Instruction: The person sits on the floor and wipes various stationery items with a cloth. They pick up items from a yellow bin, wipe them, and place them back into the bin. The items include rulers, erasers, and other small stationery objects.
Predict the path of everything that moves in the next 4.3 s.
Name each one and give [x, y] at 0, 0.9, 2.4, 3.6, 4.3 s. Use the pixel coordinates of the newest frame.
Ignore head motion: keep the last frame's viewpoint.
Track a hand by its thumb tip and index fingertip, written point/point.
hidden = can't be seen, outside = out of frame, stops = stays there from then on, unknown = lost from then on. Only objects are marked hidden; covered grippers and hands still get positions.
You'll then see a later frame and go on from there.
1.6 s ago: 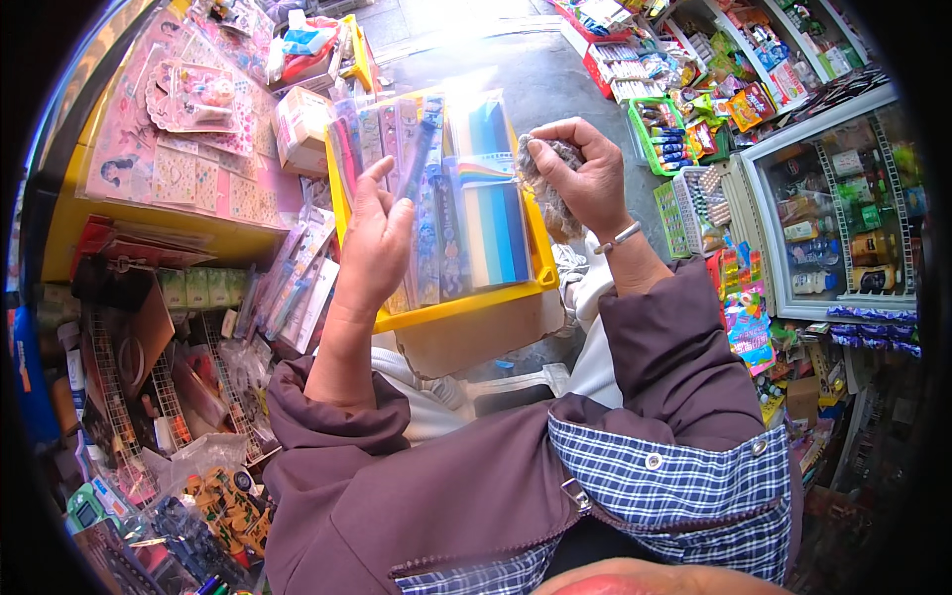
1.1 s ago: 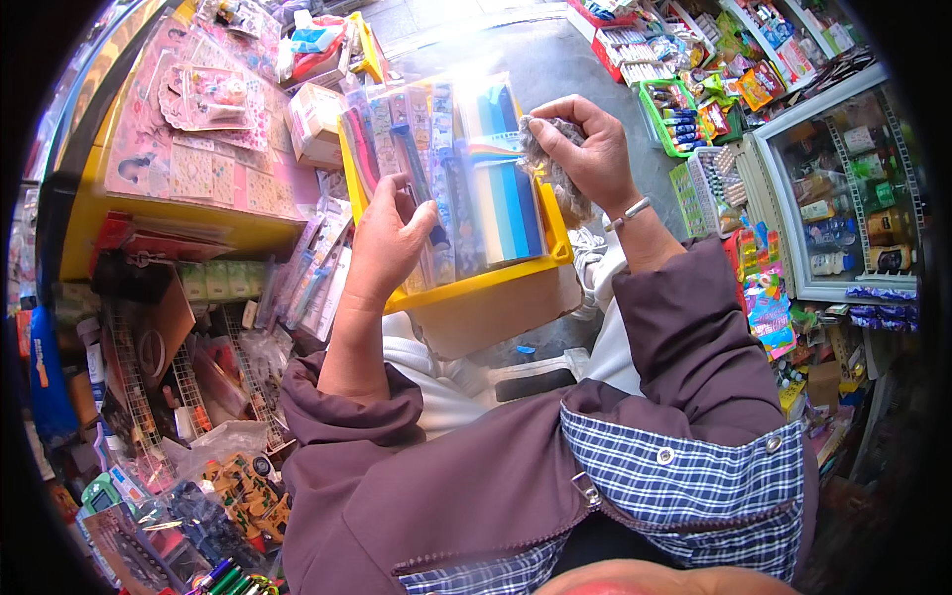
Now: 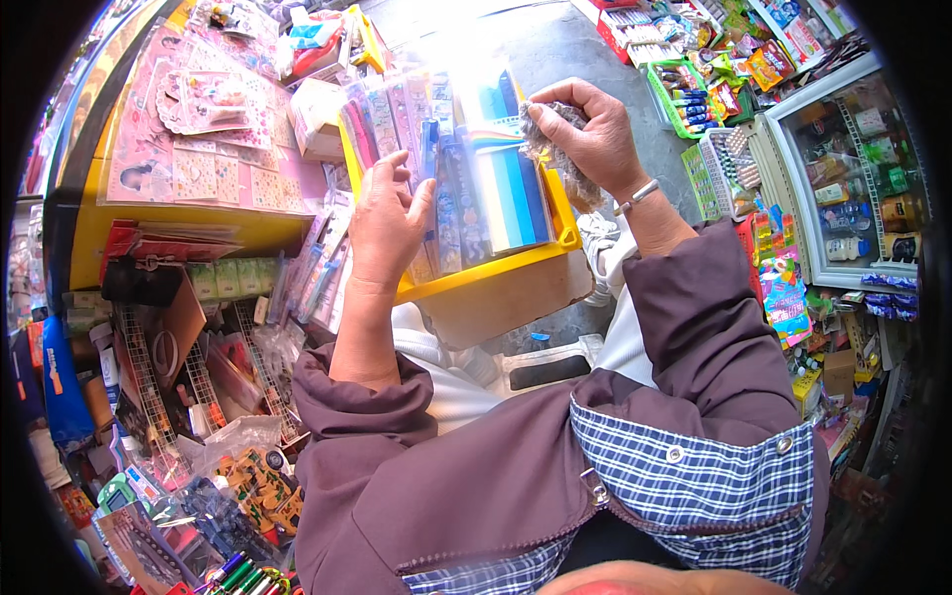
grey-white wiping cloth: [559, 149] [540, 141] [516, 156] stops
purple-blue patterned ruler in sleeve: [430, 178] [435, 196] [438, 194] [449, 163] [458, 172]
left hand: [431, 187]/[404, 162] [457, 208]/[418, 173] [448, 196]/[425, 155] [460, 186]/[446, 153] [473, 192]/[457, 154]
right hand: [536, 112]/[534, 107] [521, 117]/[519, 109] [495, 144]/[493, 131] [492, 146]/[477, 128] [499, 127]/[493, 120]

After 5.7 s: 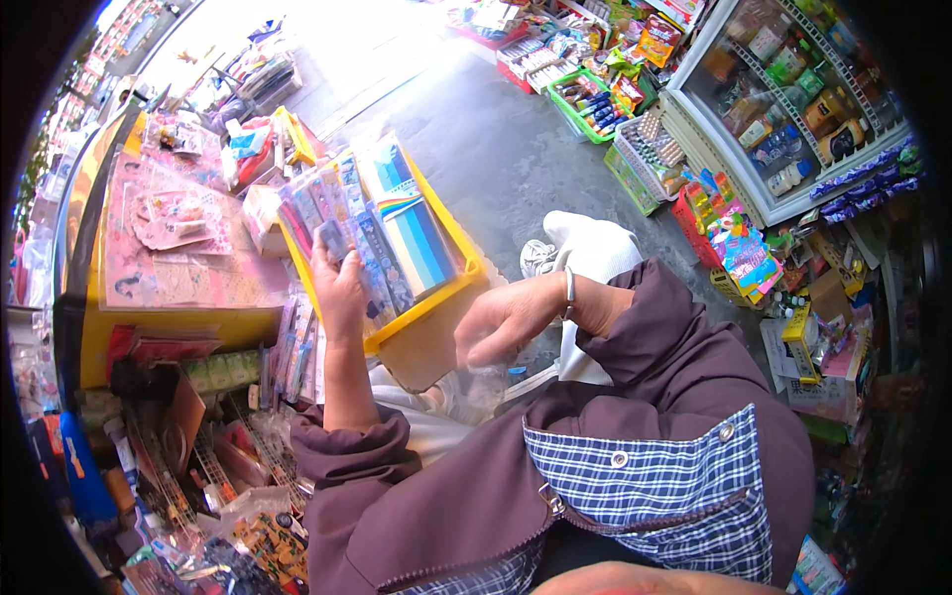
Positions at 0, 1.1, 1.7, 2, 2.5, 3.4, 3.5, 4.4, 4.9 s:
grey-white wiping cloth: [482, 387] [463, 367] [430, 370] [431, 360] [427, 358] [420, 346] [422, 347] [414, 375] [413, 365]
purple-blue patterned ruler in sleeve: [339, 253] [362, 276] [362, 276] [362, 276] [368, 345] [395, 390] [399, 401] [371, 402] [401, 402]
left hand: [353, 251]/[330, 228] [422, 358]/[401, 337] [376, 317]/[354, 303] [374, 288]/[347, 276] [350, 350]/[365, 328] [389, 410]/[388, 392] [392, 417]/[384, 397] [334, 389]/[350, 363] [366, 382]/[380, 358]
right hand: [479, 361]/[479, 368] [434, 341]/[428, 354] [440, 380]/[414, 380] [442, 372]/[422, 374] [421, 357]/[402, 363] [420, 365]/[399, 356] [420, 362]/[401, 357] [418, 388]/[397, 379] [414, 375]/[398, 364]

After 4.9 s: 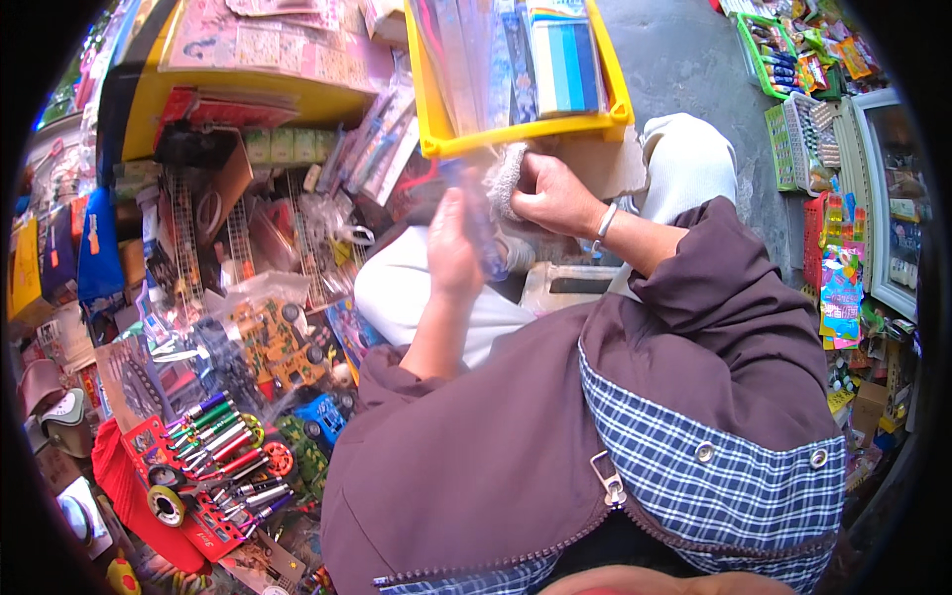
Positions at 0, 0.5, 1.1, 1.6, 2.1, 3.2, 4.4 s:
grey-white wiping cloth: [506, 187] [489, 211] [512, 185] [522, 187] [512, 187] [521, 188] [504, 209]
purple-blue patterned ruler in sleeve: [476, 220] [490, 63] [499, 63] stops
left hand: [445, 186]/[471, 166] [488, 58]/[471, 42] [516, 89]/[479, 64] [504, 80]/[485, 65] [500, 77]/[481, 53] [418, 177]/[421, 168] [446, 186]/[454, 191]
right hand: [501, 198]/[488, 180] [508, 224]/[505, 220] [521, 190]/[502, 186] [527, 181]/[512, 167] [526, 193]/[511, 187] [513, 159]/[488, 159] [512, 191]/[489, 195]

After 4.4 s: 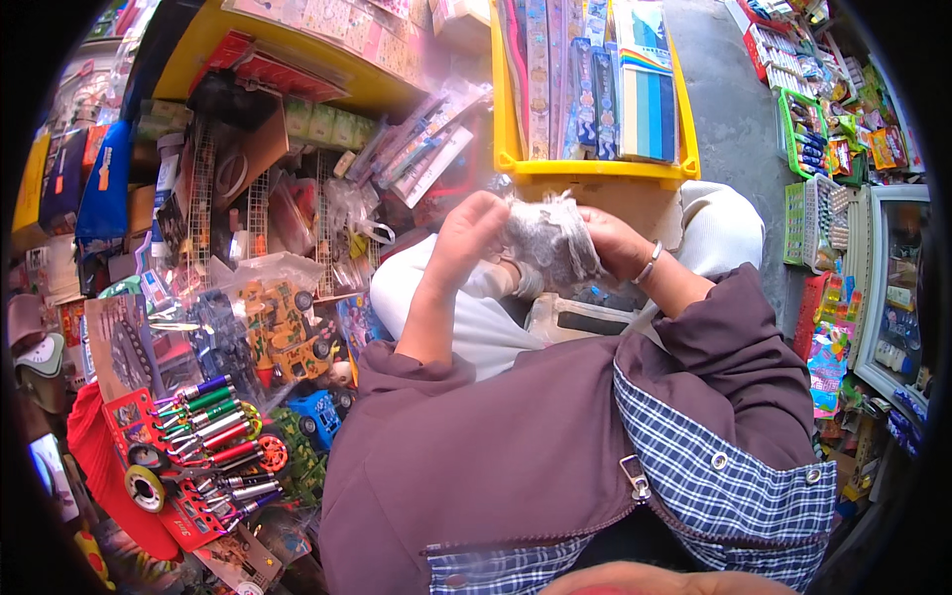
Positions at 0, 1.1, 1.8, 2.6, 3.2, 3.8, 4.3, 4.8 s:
grey-white wiping cloth: [549, 242] [536, 211] [579, 198] [566, 238] [558, 200] [585, 193] [578, 217] [560, 216]
blue-tipped ruler in clear sleeve: [498, 201] [476, 218] [549, 226] [524, 229] [526, 248] [558, 222] [541, 227] [521, 208]
left hand: [495, 207]/[500, 213] [478, 225]/[478, 222] [527, 239]/[558, 258] [518, 210]/[544, 197] [509, 215]/[521, 183] [545, 236]/[554, 215] [533, 238]/[562, 247] [501, 220]/[522, 204]
right hand: [562, 228]/[535, 225] [539, 210]/[519, 207] [565, 204]/[537, 195] [552, 246]/[525, 228] [547, 221]/[532, 222] [557, 211]/[552, 202] [559, 227]/[529, 236] [544, 241]/[523, 242]

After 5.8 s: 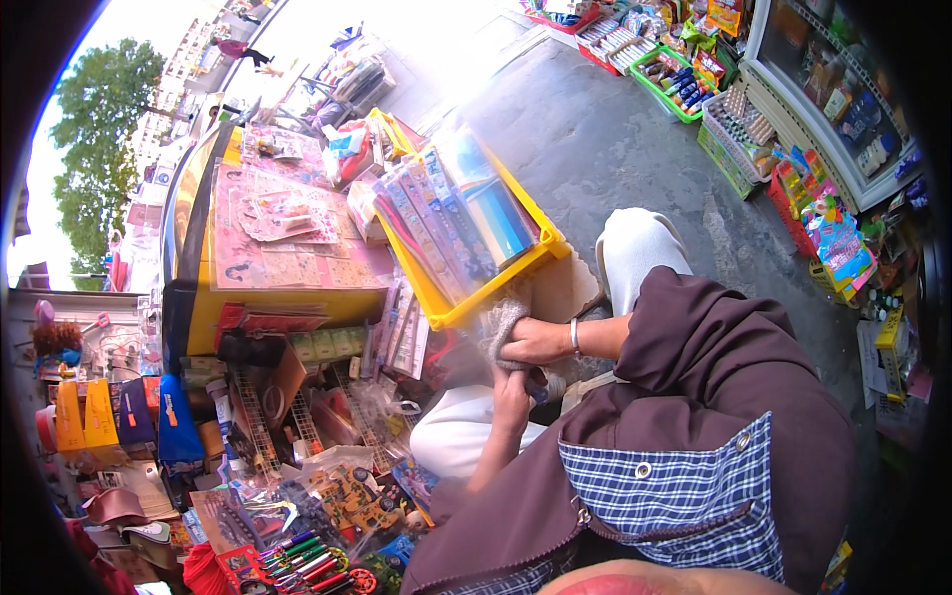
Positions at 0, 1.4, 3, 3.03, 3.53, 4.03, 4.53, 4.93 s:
grey-white wiping cloth: [506, 330] [500, 327] [510, 321] [511, 321] [518, 347] stops
blue-tipped ruler in clear sleeve: [524, 375] [496, 347] [497, 363] [497, 363] [500, 374] stops
left hand: [518, 362]/[519, 353] [502, 361]/[508, 354] [485, 365]/[515, 357] [488, 364]/[517, 358] [489, 360]/[483, 347] [491, 359]/[484, 345] [496, 355]/[489, 350] [492, 352]/[487, 352]
right hand: [502, 354]/[492, 348] [499, 309]/[492, 318] [507, 319]/[485, 311] [507, 319]/[485, 310] [502, 337]/[488, 335] [507, 327]/[491, 338] [503, 330]/[491, 342] [502, 333]/[492, 345]

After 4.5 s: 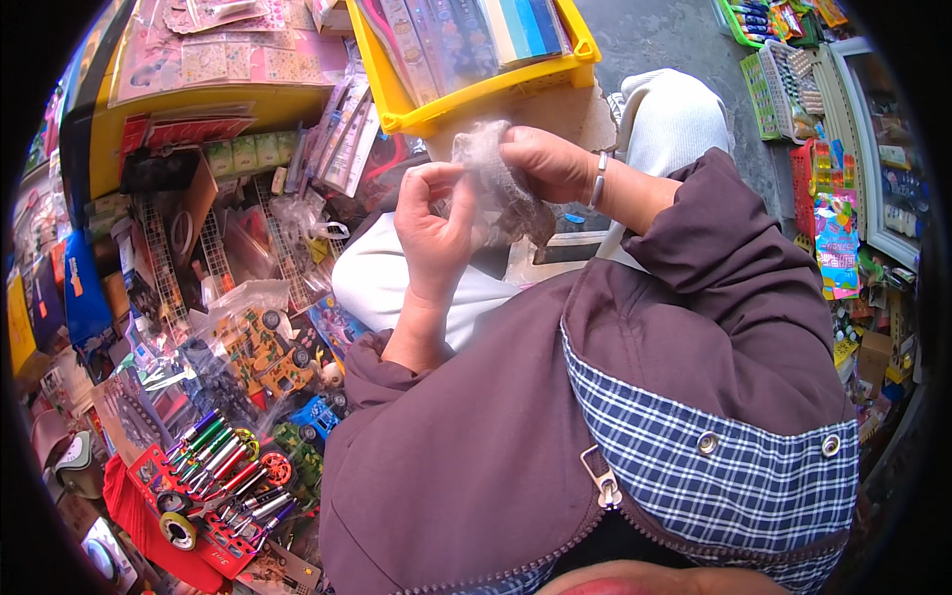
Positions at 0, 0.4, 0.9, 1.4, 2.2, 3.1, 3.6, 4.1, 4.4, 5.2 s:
grey-white wiping cloth: [497, 181] [495, 181] [498, 174] [498, 165] [488, 154] [484, 142] [481, 151] [473, 148] [475, 146] [474, 176]
blue-tipped ruler in clear sleeve: [470, 208] [468, 208] [452, 210] [469, 196] [448, 206] [478, 207] [433, 196] [464, 184] stops
left hand: [465, 181]/[456, 173] [460, 177]/[453, 175] [425, 176]/[425, 172] [475, 194]/[479, 185] [418, 182]/[459, 179] [457, 184]/[491, 192] [420, 187]/[450, 181] [459, 189]/[487, 197] [470, 193]/[491, 204] [463, 185]/[500, 189]
right hand: [482, 152]/[459, 163] [479, 154]/[459, 167] [484, 141]/[459, 153] [485, 138]/[464, 143] [491, 159]/[452, 148] [475, 163]/[451, 150] [483, 166]/[471, 153] [486, 171]/[470, 154] [482, 151]/[462, 148] [477, 170]/[458, 170]

